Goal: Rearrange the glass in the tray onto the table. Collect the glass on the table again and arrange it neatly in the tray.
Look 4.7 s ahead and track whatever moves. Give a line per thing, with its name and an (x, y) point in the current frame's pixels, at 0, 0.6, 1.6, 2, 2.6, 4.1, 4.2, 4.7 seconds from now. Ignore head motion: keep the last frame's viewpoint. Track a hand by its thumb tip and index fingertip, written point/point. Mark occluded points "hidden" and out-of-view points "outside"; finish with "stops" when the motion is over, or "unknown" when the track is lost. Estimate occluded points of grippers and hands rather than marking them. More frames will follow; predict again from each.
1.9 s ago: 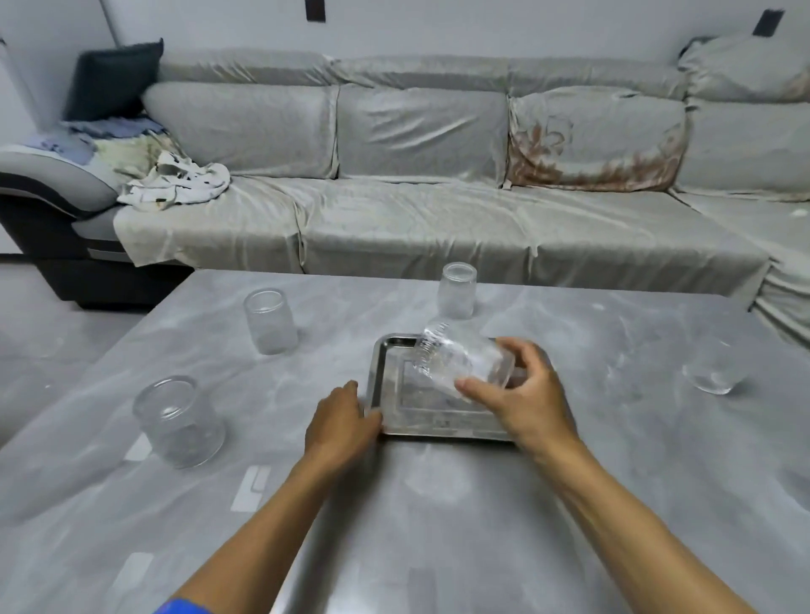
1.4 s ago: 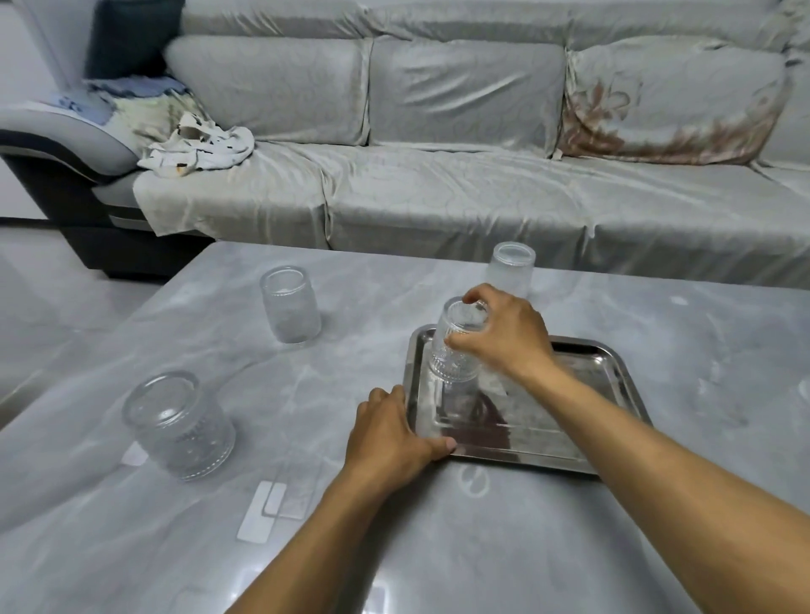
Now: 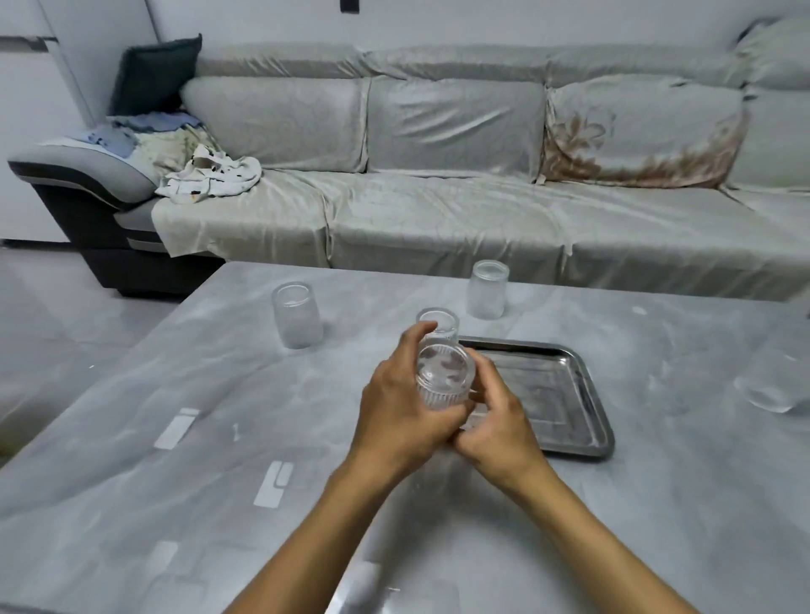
clear ribbed glass: (444, 379) (492, 350) (486, 346) stops
clear ribbed glass: (297, 315) (297, 315) (297, 315) (298, 313) (492, 342) (538, 350) stops
left hand: (478, 406)/(444, 321) (392, 414)/(395, 397) (305, 347)/(267, 320) (320, 310)/(282, 295) (529, 368)/(499, 312) (493, 419)/(487, 367) (522, 435)/(513, 376) (508, 426)/(495, 388)
right hand: (429, 433)/(448, 351) (473, 363)/(504, 324) (395, 452)/(398, 384) (422, 454)/(419, 391) (481, 371)/(508, 287) (647, 439)/(655, 389) (722, 447)/(767, 381) outside

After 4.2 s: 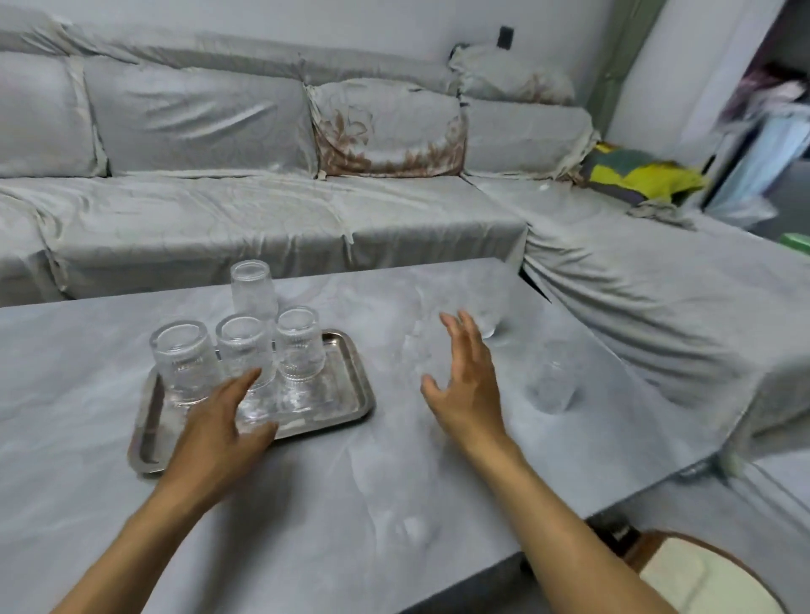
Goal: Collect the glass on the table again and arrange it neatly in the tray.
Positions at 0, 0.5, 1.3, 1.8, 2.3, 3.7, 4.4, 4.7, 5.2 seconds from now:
clear ribbed glass: (556, 376) (565, 370) (406, 318) (186, 387) (173, 406) hidden hidden hidden hidden
clear ribbed glass: (483, 311) (483, 311) (483, 311) (483, 311) (483, 311) (226, 346) (247, 384) (247, 391) (247, 391)
left hand: (274, 426)/(259, 371) (261, 422)/(246, 389) (161, 407)/(157, 380) (140, 461)/(141, 423) (125, 420)/(123, 377) (243, 363)/(191, 321) (181, 388)/(191, 355) (205, 383)/(214, 354) (174, 349)/(186, 324)
right hand: (427, 378)/(443, 319) (536, 386)/(584, 356) (358, 346)/(401, 327) (166, 421)/(212, 370) (177, 431)/(211, 363) (259, 362)/(263, 330) (221, 411)/(251, 343) (225, 353)/(249, 310) (236, 297)/(245, 252)

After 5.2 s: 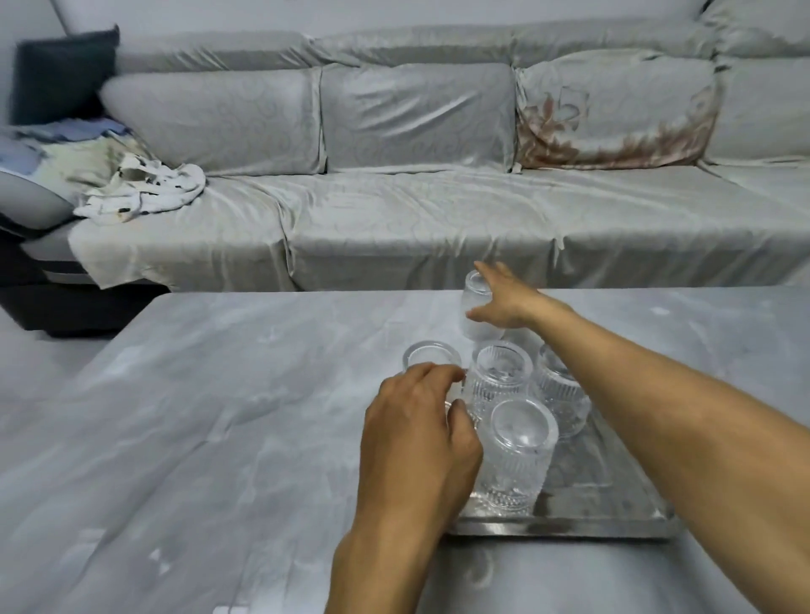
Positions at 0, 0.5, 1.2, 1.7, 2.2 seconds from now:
clear ribbed glass: hidden hidden (455, 504) (455, 504) (447, 468)
clear ribbed glass: (482, 305) (600, 269) (603, 459) (590, 453) (587, 450)
left hand: (458, 397)/(464, 361) (473, 391)/(474, 353) (478, 479)/(486, 435) (388, 439)/(399, 390) (409, 503)/(402, 378)
right hand: (470, 313)/(482, 259) (591, 278)/(650, 216) (578, 466)/(604, 411) (647, 481)/(625, 392) (620, 505)/(581, 378)

